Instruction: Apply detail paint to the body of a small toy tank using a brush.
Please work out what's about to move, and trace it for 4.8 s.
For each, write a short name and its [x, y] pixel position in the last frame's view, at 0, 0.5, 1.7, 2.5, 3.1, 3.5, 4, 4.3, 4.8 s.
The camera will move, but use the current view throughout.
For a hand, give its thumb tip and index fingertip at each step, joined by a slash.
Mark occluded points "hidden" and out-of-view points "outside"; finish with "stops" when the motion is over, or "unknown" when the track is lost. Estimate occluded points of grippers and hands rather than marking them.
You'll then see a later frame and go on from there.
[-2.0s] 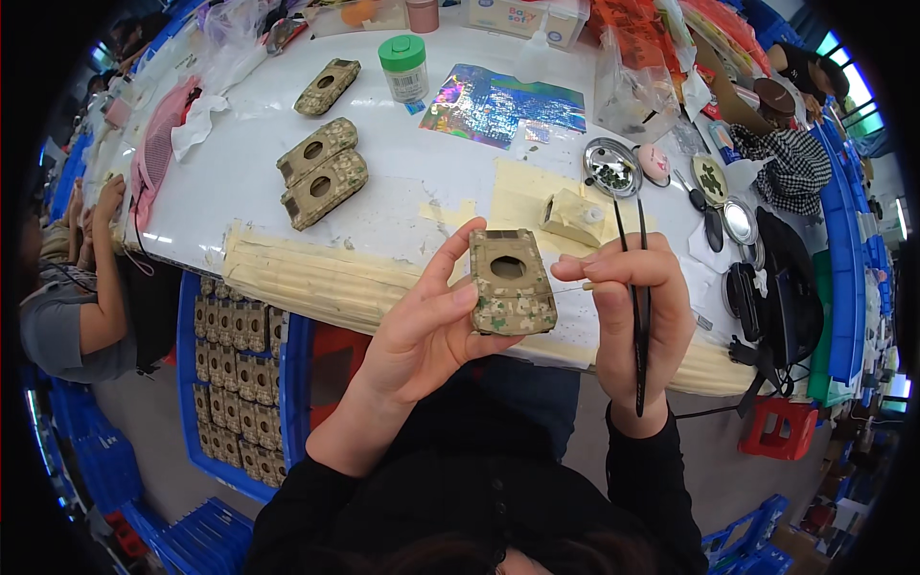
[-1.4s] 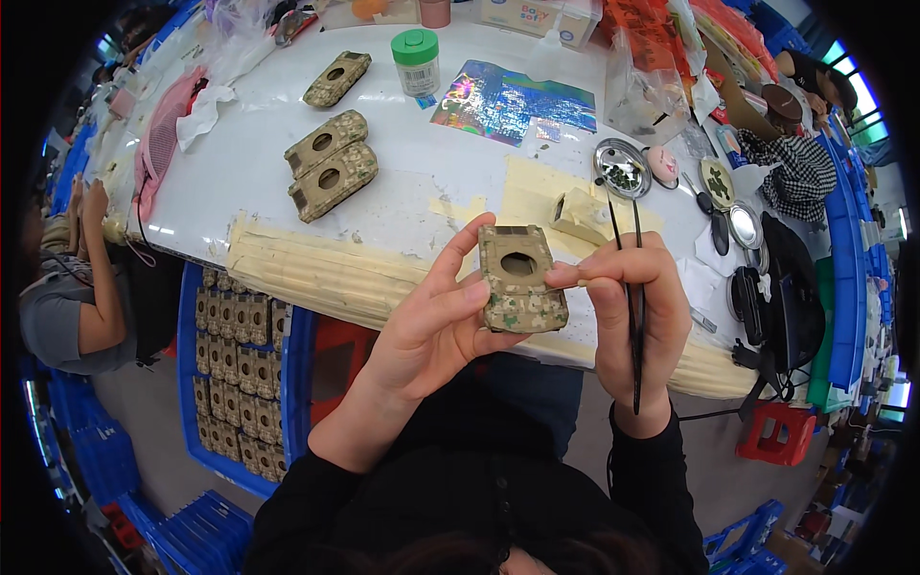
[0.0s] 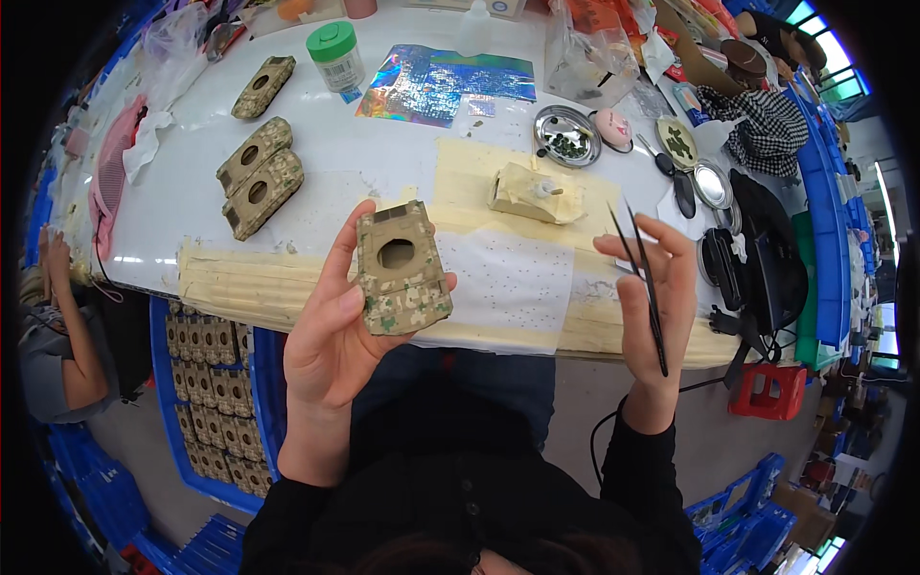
camouflage toy tank body: [401, 267] [409, 262] [412, 262] [425, 265] [456, 279] stops
black tweezers: [647, 287] [617, 318] [607, 315] [632, 300] [598, 309] [600, 309] [601, 316] stops
left hand: [356, 288]/[376, 203] [370, 281]/[384, 197] [369, 283]/[388, 194] [381, 277]/[395, 204] [400, 274]/[425, 223] unknown
right hand: [606, 272]/[629, 219] [572, 323]/[569, 309] [563, 319]/[564, 317] [588, 300]/[586, 297] [515, 331]/[525, 299] [505, 333]/[519, 298] stops

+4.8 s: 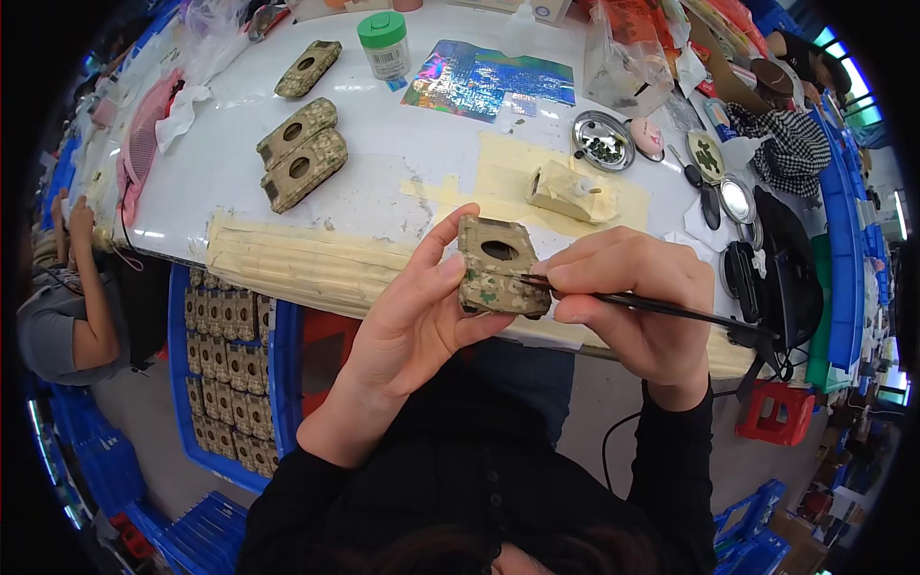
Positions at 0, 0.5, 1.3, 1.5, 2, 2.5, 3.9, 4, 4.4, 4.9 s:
camouflage toy tank body: [502, 266] [498, 267] [497, 268] [497, 268] [497, 267] [480, 255] [489, 261] [490, 261] [490, 261] [474, 256]
black tweezers: [637, 305] [637, 306] [636, 303] [635, 304] [634, 297] [651, 238] [617, 275] [618, 276] [628, 272] [629, 224]
thin applicator stick: [594, 190] [594, 190] [594, 190] [594, 190] [594, 190] [594, 190] [547, 256] [548, 256] [561, 250] [590, 188]

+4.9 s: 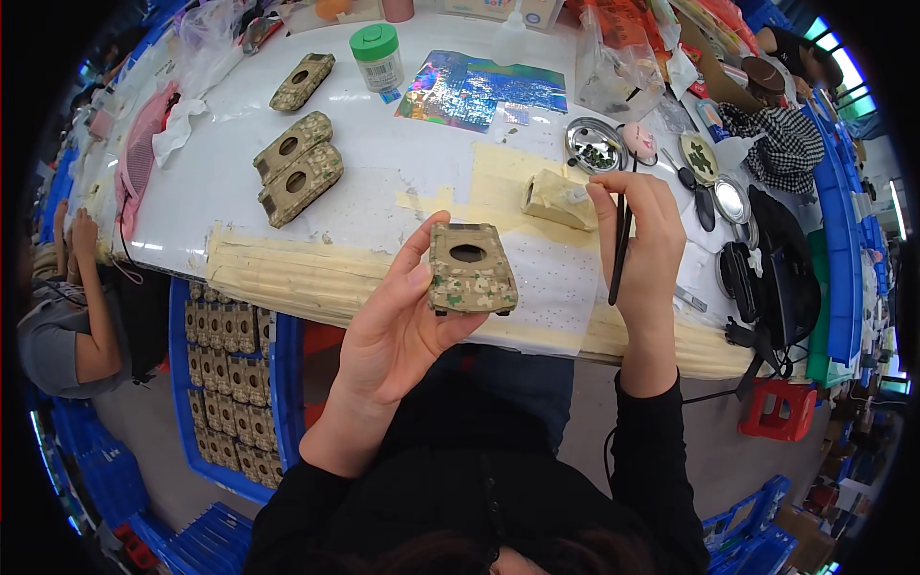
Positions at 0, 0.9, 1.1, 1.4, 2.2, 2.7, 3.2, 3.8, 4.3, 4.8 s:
black tweezers: [622, 230] [633, 348] [639, 342] [633, 332] [623, 328] stops
right hand: [594, 190]/[605, 184] [590, 349]/[591, 329] [594, 346]/[594, 329] [591, 333]/[591, 325] [575, 329]/[582, 325] unknown

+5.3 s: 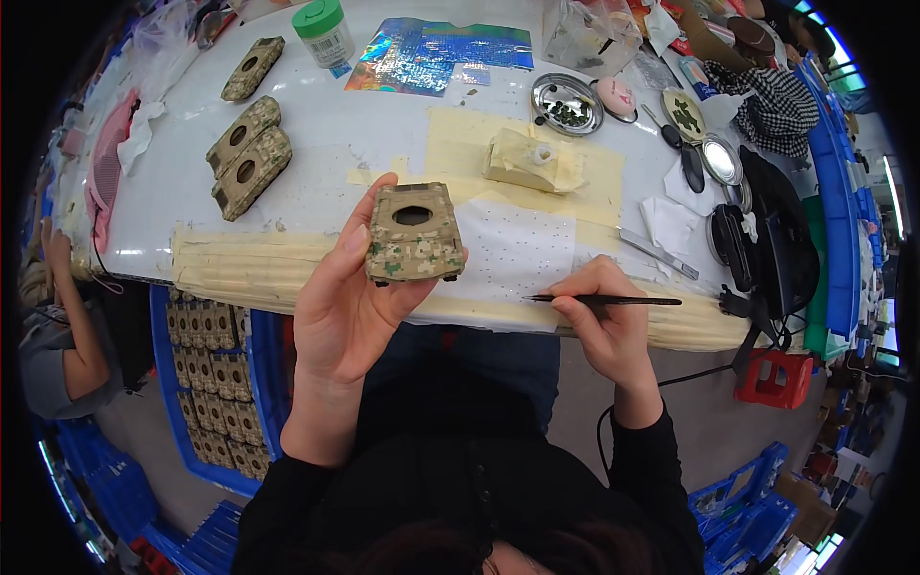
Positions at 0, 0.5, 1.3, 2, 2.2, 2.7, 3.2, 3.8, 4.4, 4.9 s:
camouflage toy tank body: [412, 233] [411, 232] [442, 250] [448, 256] [449, 256] [447, 255] [448, 249] [446, 251] [437, 258] [438, 255]
black tweezers: [604, 299] [608, 298] [630, 268] [622, 267] [621, 270] [615, 271] [615, 269] [615, 276] [595, 278] [582, 295]
right hand: [551, 302]/[560, 298] [557, 298]/[565, 298] [523, 286]/[534, 258] [505, 290]/[519, 269] [502, 292]/[517, 270] [496, 293]/[515, 271] [501, 290]/[516, 269] [497, 292]/[513, 268] [501, 301]/[507, 265] [493, 313]/[505, 274]

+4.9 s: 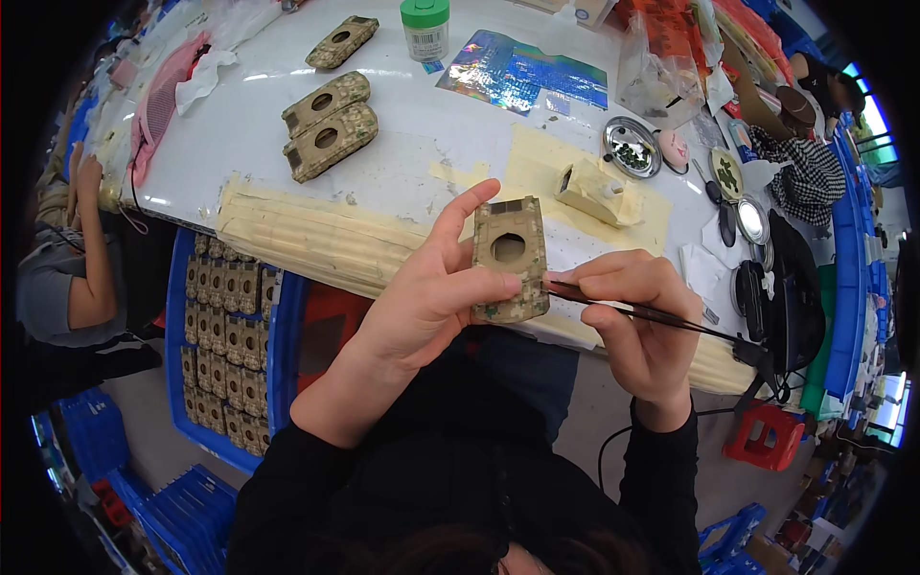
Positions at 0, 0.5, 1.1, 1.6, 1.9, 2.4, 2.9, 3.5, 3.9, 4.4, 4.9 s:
camouflage toy tank body: [510, 259] [511, 261] [512, 261] [524, 265] [513, 258] [501, 237] [513, 249] [517, 258] [517, 258] [437, 216] [404, 207]
black tweezers: [644, 312] [643, 314] [644, 312] [668, 300] [704, 271] [649, 221] [699, 280] [654, 282] [654, 279] [665, 227] [651, 283]
thin applicator stick: [617, 191] [617, 191] [617, 191] [617, 191] [617, 191] [618, 191] [642, 234] [585, 255] [585, 255] [628, 185] [622, 194]
left hand: [508, 281]/[496, 195] [514, 286]/[498, 196] [507, 283]/[500, 195] [487, 243]/[492, 182] [467, 223]/[493, 184] [441, 201]/[511, 190] [461, 205]/[531, 204] [464, 216]/[527, 206] [466, 215]/[526, 208] [385, 186]/[460, 165] [348, 185]/[429, 160]
right hand: [566, 316]/[583, 284] [566, 318]/[583, 286] [572, 316]/[586, 288] [626, 304]/[628, 273] [671, 242]/[666, 230] [619, 197]/[631, 183] [642, 231]/[660, 217] [599, 244]/[596, 245] [608, 239]/[602, 239] [644, 182]/[656, 181] [622, 265]/[650, 207]

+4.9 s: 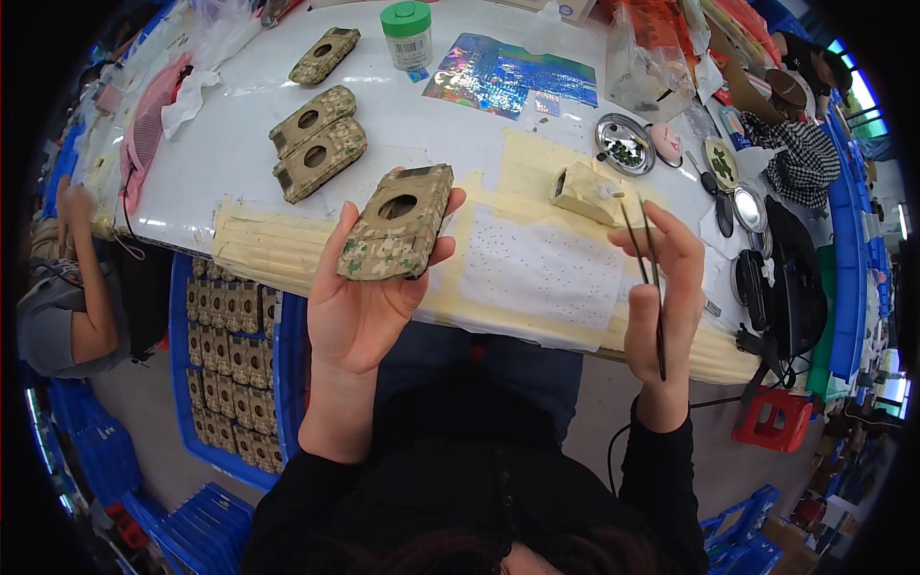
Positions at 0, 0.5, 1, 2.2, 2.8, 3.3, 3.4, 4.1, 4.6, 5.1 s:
camouflage toy tank body: [397, 223] [390, 220] [402, 220] hidden [401, 218] [415, 227] [417, 228] [439, 243] [471, 259] [472, 258]
black tweezers: [651, 285] [574, 275] [560, 250] [560, 246] [562, 247] [561, 246] [560, 246] [635, 231] [620, 248] [620, 250]
right hand: [621, 268]/[646, 207] [526, 281]/[528, 262] [516, 260]/[526, 253] [519, 256]/[526, 252] [520, 255]/[527, 254] [519, 255]/[526, 252] [518, 255]/[527, 253] [593, 224]/[595, 221] [541, 268]/[546, 246] [538, 270]/[543, 253]

